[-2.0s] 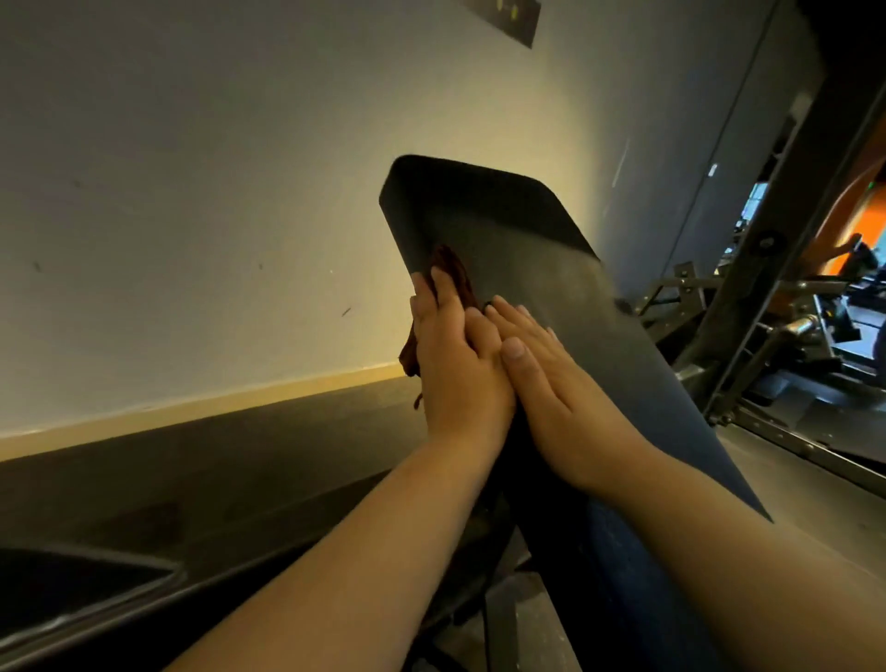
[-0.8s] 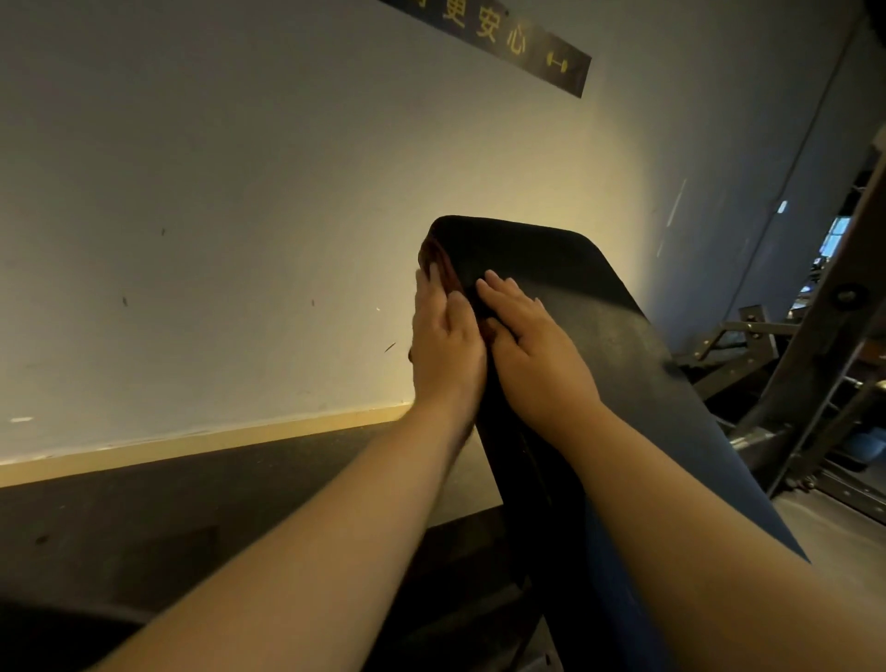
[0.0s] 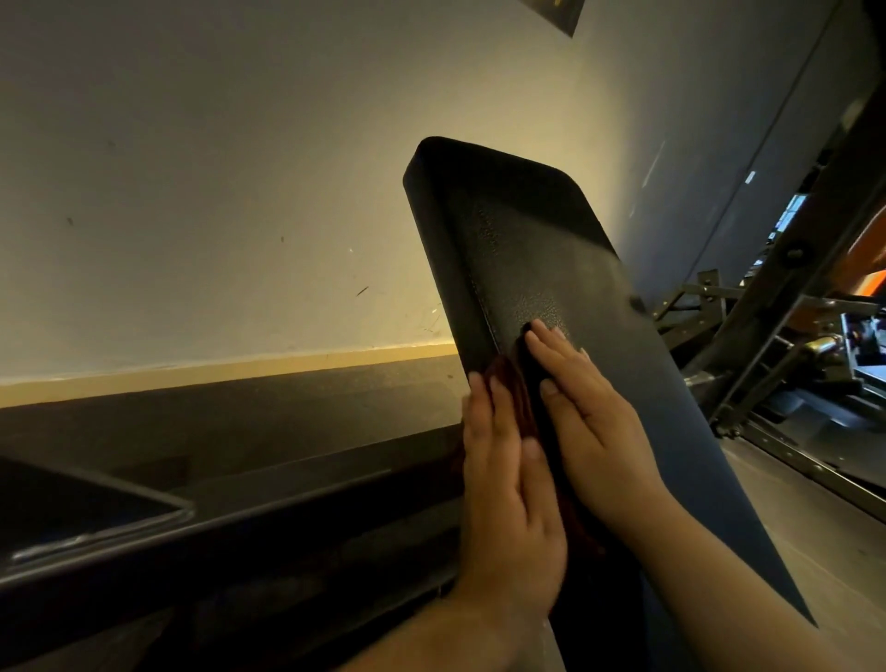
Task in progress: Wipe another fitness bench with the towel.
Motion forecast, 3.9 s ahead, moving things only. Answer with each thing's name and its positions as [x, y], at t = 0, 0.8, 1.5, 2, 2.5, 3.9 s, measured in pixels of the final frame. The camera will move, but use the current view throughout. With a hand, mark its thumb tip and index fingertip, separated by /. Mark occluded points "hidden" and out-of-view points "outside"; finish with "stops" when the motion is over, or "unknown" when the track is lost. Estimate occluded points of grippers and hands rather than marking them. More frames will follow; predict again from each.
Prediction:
dark red towel: [509, 409] [492, 381] [544, 525] [530, 476] outside [592, 611]
left hand: [533, 435]/[498, 366] [512, 397]/[480, 343] [583, 580]/[545, 504] [540, 498]/[503, 438] outside/[580, 633] [637, 655]/[626, 567]
right hand: [550, 379]/[528, 330] [570, 468]/[547, 405] [624, 572]/[591, 505] [646, 622]/[614, 540] [653, 642]/[625, 558] outside

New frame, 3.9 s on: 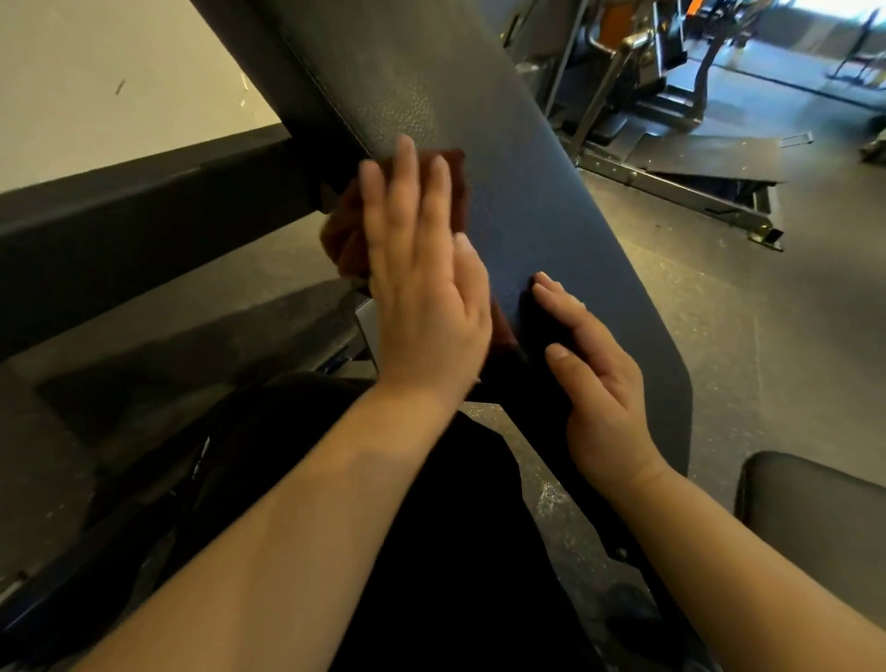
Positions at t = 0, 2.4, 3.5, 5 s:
dark red towel: [413, 222] outside [472, 315] hidden
left hand: [453, 237]/[433, 172] outside [549, 350]/[547, 302] unknown
right hand: [550, 350]/[536, 293] [419, 137]/[396, 44] [553, 353]/[552, 300] outside/[366, 20]

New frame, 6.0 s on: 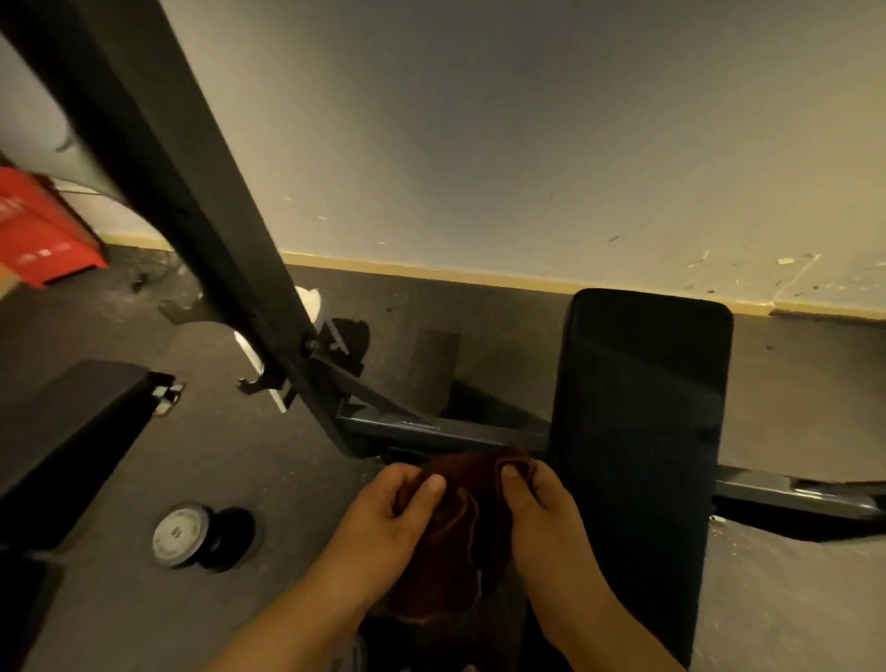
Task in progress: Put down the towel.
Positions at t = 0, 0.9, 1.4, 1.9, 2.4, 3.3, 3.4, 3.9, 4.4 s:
dark red towel: [454, 529] outside outside outside outside [55, 181] [78, 188] [196, 266] [270, 311]
left hand: [442, 480]/[447, 483] outside outside outside outside [33, 169]/[38, 175] [60, 172]/[58, 177] [177, 256]/[185, 254] [255, 309]/[258, 303]
right hand: [508, 469]/[483, 463] outside outside outside outside [66, 175]/[80, 179] [93, 184]/[106, 187] [212, 266]/[222, 269] [283, 309]/[293, 307]

